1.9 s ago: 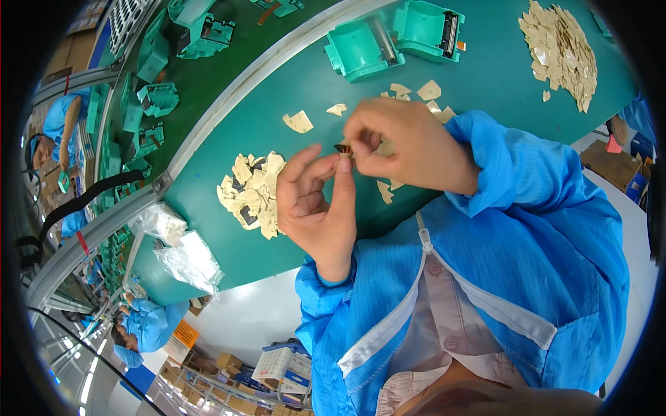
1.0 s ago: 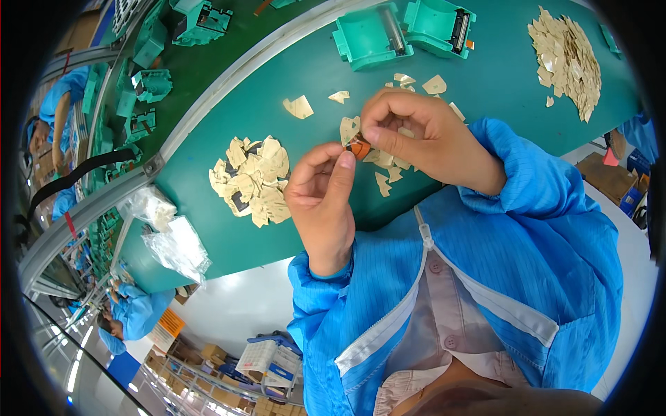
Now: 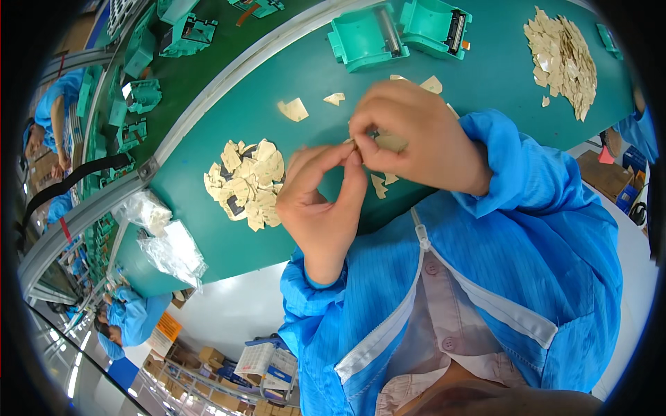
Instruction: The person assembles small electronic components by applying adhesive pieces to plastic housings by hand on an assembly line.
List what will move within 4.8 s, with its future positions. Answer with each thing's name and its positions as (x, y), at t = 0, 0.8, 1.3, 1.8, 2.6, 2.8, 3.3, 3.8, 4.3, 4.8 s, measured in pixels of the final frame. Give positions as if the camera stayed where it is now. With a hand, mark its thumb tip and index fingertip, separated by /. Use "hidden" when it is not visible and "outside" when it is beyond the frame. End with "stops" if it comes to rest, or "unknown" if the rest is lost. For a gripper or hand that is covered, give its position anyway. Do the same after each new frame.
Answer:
black adhesive film piece: (352, 145) (384, 204) (407, 206) (404, 156) (395, 84) (424, 119) (406, 172) (402, 167) stops
green plastic housing: (434, 27) (434, 27) (434, 27) (434, 27) (374, 167) (361, 177) (366, 187) (366, 190) stops
left hand: (354, 157)/(350, 146) (391, 191)/(397, 153) (420, 173)/(424, 149) (345, 163)/(357, 156) (396, 180)/(363, 125) (358, 174)/(348, 140) (385, 185)/(377, 154) (393, 179)/(379, 152) (389, 174)/(379, 152) (392, 178)/(383, 153)
right hand: (367, 147)/(368, 131) (398, 185)/(379, 176) (437, 190)/(431, 172) unknown

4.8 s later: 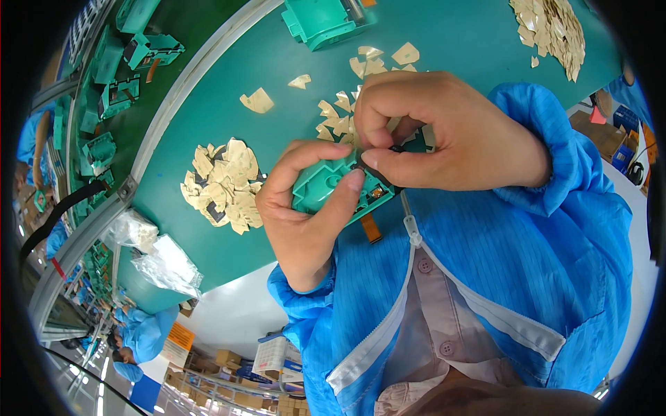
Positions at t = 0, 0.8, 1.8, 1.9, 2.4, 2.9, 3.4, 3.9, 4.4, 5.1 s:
black adhesive film piece: (373, 166) (394, 178) (394, 179) (394, 179) (392, 174) (393, 174) (384, 173) (365, 189) hidden hidden
green plastic housing: (341, 187) (358, 204) (357, 207) (357, 208) (352, 204) (351, 203) (343, 202) (337, 202) hidden hidden
left hand: (359, 181)/(342, 152) (366, 189)/(359, 155) (369, 185)/(364, 156) (370, 183)/(363, 154) (356, 193)/(352, 159) (358, 192)/(352, 159) (361, 196)/(344, 162) (333, 220)/(327, 179) (233, 183)/(187, 161) (201, 196)/(184, 192)
right hand: (381, 154)/(403, 143) (399, 167)/(414, 163) (403, 169)/(414, 165) (403, 169)/(414, 165) (408, 162)/(411, 159) (410, 162)/(413, 159) (393, 159)/(395, 137) (380, 170)/(392, 196) unknown

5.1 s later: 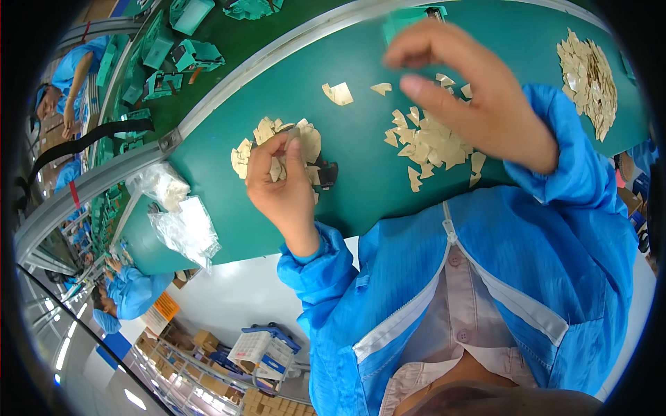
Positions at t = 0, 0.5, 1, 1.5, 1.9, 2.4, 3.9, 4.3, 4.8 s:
black adhesive film piece: hidden (418, 153) (426, 140) (425, 150) (433, 150) (437, 137) (462, 172) (493, 188) (526, 71)
left hand: (298, 143)/(284, 134) (417, 172)/(407, 146) (428, 150)/(420, 143) (419, 161)/(414, 154) (429, 164)/(425, 148) (424, 149)/(416, 134) (465, 174)/(435, 116) (502, 170)/(470, 102) (440, 118)/(430, 89)
right hand: (405, 79)/(395, 57) (435, 157)/(426, 137) (448, 150)/(443, 133) (464, 119)/(470, 113) (443, 150)/(438, 139) (455, 128)/(449, 111) (476, 157)/(466, 143) (518, 191)/(512, 179) unknown

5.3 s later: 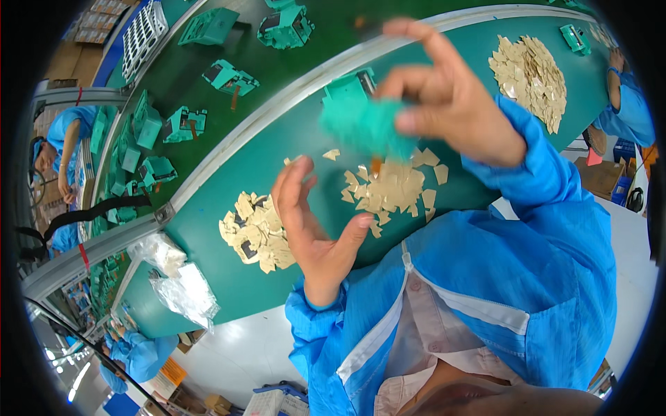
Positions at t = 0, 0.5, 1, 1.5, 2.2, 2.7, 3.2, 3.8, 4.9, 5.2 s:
black adhesive film piece: (367, 26) (388, 178) (386, 216) stops
green plastic housing: (367, 125) (357, 234) (358, 220) (357, 218) (357, 218) (363, 214) (378, 209) stops
left hand: (368, 206)/(302, 162) (355, 218)/(352, 201) (370, 219)/(359, 198) (373, 219)/(361, 197) (372, 216)/(362, 198) (374, 215)/(366, 197) (376, 219)/(366, 199) (375, 216)/(368, 197) (373, 219)/(364, 201) (369, 219)/(361, 200)
right hand: (395, 118)/(384, 26) (387, 182)/(390, 166) (385, 208)/(396, 202) (383, 207)/(392, 199) (386, 206)/(399, 199) (390, 205)/(403, 197) (388, 205)/(395, 201) (393, 200)/(396, 205) (386, 204)/(393, 202) (391, 206)/(396, 206)

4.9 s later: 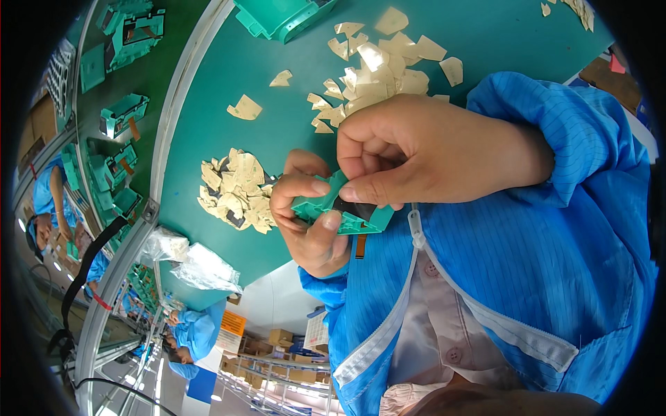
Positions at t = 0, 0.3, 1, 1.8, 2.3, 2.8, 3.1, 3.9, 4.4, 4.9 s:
black adhesive film piece: (356, 206) (358, 206) (360, 203) (327, 236) (277, 242) hidden hidden hidden hidden hidden
green plastic housing: (343, 207) (345, 207) (346, 206) (334, 225) (318, 183) hidden hidden hidden hidden hidden
black adhesive film piece: hidden hidden hidden hidden hidden hidden hidden (208, 286) (264, 228) (283, 209)
left hand: (337, 220)/(318, 187) (333, 219)/(313, 186) (340, 220)/(321, 187) (306, 266)/(287, 226) (305, 258)/(238, 170) (217, 238)/(197, 233) (224, 225)/(205, 221) (221, 286)/(181, 288) (282, 238)/(267, 223) (296, 214)/(283, 213)
right hand: (350, 203)/(367, 188) (362, 200)/(374, 192) (365, 194)/(375, 186) (343, 169)/(349, 181) (269, 254)/(308, 213) unknown

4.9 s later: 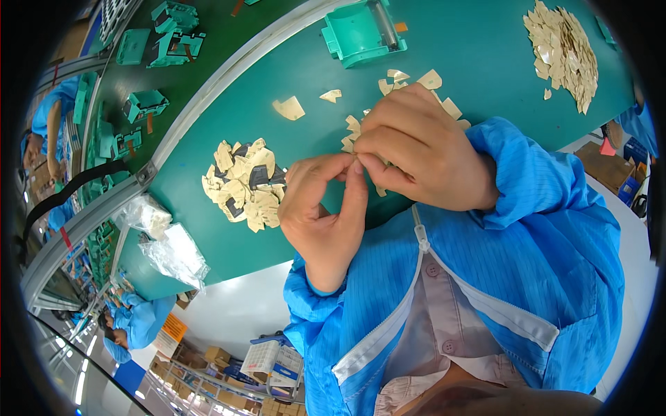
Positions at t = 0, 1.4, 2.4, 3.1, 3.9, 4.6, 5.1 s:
black adhesive film piece: (355, 156) (349, 156) (359, 138) (385, 207) (404, 95) outside (367, 95)
green plastic housing: hidden hidden hidden hidden hidden (418, 113) (351, 201)
left hand: (357, 168)/(353, 160) (364, 167)/(334, 131) (367, 141)/(309, 115) (366, 209)/(359, 97) (272, 208)/(341, 66) (415, 186)/(314, 75) (345, 195)/(335, 159)
right hand: (372, 157)/(370, 149) (387, 144)/(390, 128) (379, 134)/(376, 129) (420, 171)/(407, 161) unknown

